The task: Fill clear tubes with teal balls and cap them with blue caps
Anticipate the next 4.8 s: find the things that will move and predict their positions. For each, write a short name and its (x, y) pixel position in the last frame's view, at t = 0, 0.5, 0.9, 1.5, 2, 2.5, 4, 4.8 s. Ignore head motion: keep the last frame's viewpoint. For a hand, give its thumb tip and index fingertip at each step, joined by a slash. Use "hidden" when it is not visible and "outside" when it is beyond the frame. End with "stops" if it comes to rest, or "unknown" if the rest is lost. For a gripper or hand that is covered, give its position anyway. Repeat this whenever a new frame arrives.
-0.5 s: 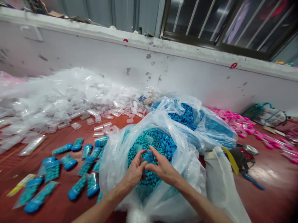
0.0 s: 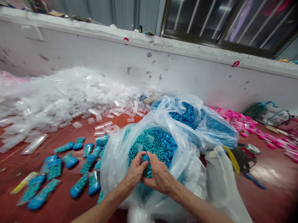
clear tube of teal balls with blue cap: (147, 165) (132, 160) (76, 161) stops
clear plastic tube: (139, 147) (139, 147) (139, 147) (140, 148) (142, 144) (143, 162) (138, 167) (140, 165)
left hand: (150, 161)/(149, 156) (132, 161)/(133, 154) (115, 151)/(119, 142) (134, 145)/(135, 144) (143, 144)/(142, 140) (149, 157)/(145, 157) (146, 161)/(144, 162) (146, 160)/(147, 157)
right hand: (144, 176)/(145, 152) (146, 177)/(145, 155) (140, 155)/(144, 146) (141, 155)/(143, 146) (145, 150)/(146, 141) (161, 144)/(163, 144) (161, 151)/(159, 152) (150, 159)/(144, 160)

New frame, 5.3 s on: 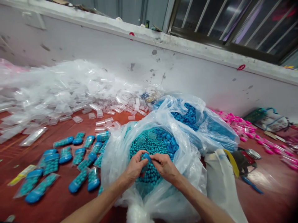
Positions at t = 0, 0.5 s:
right hand: (152, 159)/(148, 164) (149, 159)/(148, 148)

